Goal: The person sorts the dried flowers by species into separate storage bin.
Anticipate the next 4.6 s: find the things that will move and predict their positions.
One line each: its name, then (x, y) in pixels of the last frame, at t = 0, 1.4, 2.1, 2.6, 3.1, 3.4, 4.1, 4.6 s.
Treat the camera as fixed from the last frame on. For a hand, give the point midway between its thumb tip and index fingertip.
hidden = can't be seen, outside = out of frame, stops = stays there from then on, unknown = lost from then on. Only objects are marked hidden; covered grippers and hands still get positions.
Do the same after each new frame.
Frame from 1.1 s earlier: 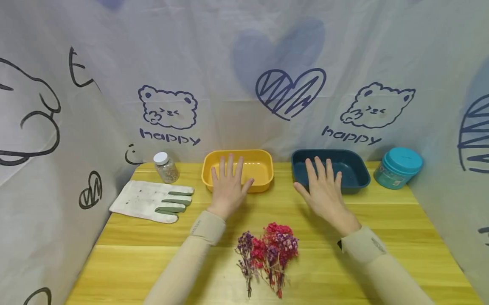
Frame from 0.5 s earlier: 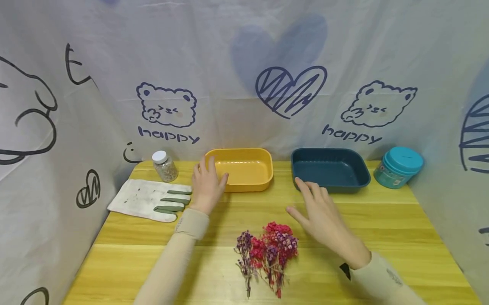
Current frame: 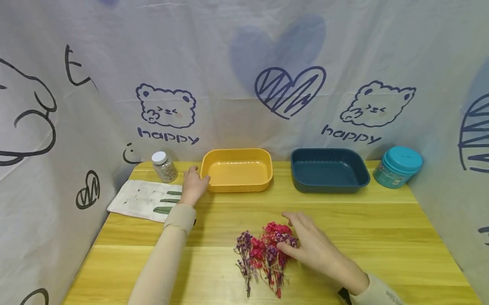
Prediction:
purple dried flower sprig: (284, 247) (286, 235) (275, 190) (265, 164) (248, 159) (242, 158) (227, 167) (219, 168)
right hand: (276, 224) (282, 225) (274, 180) (265, 159) (251, 153) (243, 155) (228, 163) (221, 163)

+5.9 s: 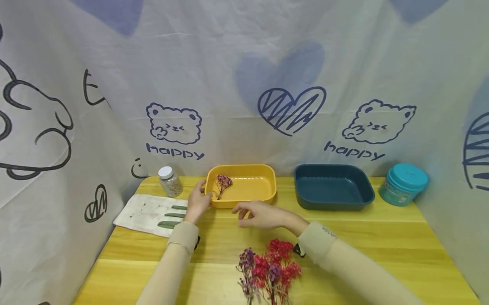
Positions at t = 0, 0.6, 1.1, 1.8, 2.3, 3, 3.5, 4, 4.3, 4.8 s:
long purple dried flower sprig: (247, 271) (247, 271) (246, 272) (241, 262) (242, 243) (243, 222) (244, 190) (243, 183) (241, 188) (239, 191)
right hand: (233, 215) (235, 251) (233, 255) (229, 244) (233, 228) (242, 203) (249, 177) (250, 171) (246, 176) (241, 181)

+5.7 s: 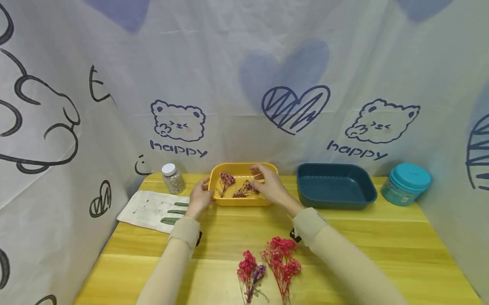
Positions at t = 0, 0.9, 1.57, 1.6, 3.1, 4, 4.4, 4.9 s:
small purple dried flower sprig: (258, 274) (258, 274) (256, 278) (256, 278) (256, 258) (271, 211) (275, 180) (268, 172)
right hand: (248, 174) (256, 251) (255, 271) (255, 271) (259, 247) (271, 202) (275, 174) (265, 165)

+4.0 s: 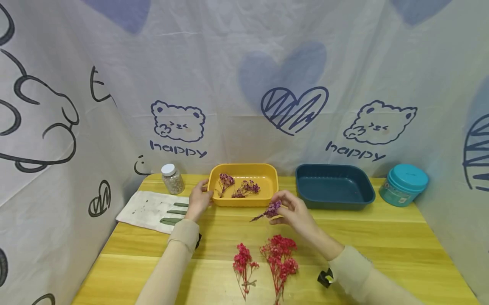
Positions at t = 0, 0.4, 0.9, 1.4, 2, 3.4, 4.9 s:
small purple dried flower sprig: (270, 211) (274, 180) (267, 172) (267, 178) (256, 188) stops
left hand: (211, 183) (210, 183) (210, 183) (211, 183) (210, 184) (216, 192) (241, 252)
right hand: (270, 202) (274, 175) (264, 166) (262, 174) (259, 168) (337, 161) (363, 189)

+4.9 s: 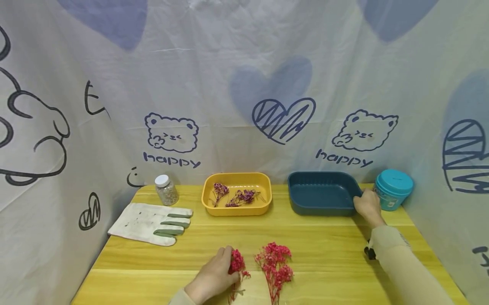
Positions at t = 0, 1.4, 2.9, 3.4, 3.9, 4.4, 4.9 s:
small red dried flower sprig: (238, 265) (230, 239) (271, 183) (286, 177) (293, 176) (298, 181) (307, 193)
left hand: (236, 260) (230, 232) (269, 183) (282, 176) (289, 176) (293, 181) (290, 178)

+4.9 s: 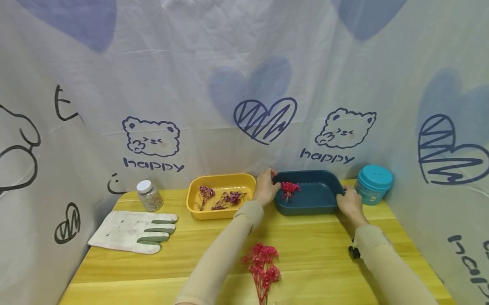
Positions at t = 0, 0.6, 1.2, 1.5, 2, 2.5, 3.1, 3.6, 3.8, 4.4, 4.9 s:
pinkish-red dried flower sprig: (255, 258) (255, 258) (255, 258) (255, 257) (255, 254) (262, 249) (255, 242) (252, 230) (253, 225) (263, 195) (275, 183)
large red dried flower sprig: (266, 268) (266, 268) (266, 268) (266, 268) (269, 267) (270, 263) (267, 258) (262, 257) stops
left hand: (275, 178) (262, 192) (259, 229) (268, 251) (268, 271) (257, 261) (253, 240) (251, 234) (252, 229) (262, 196) (273, 183)

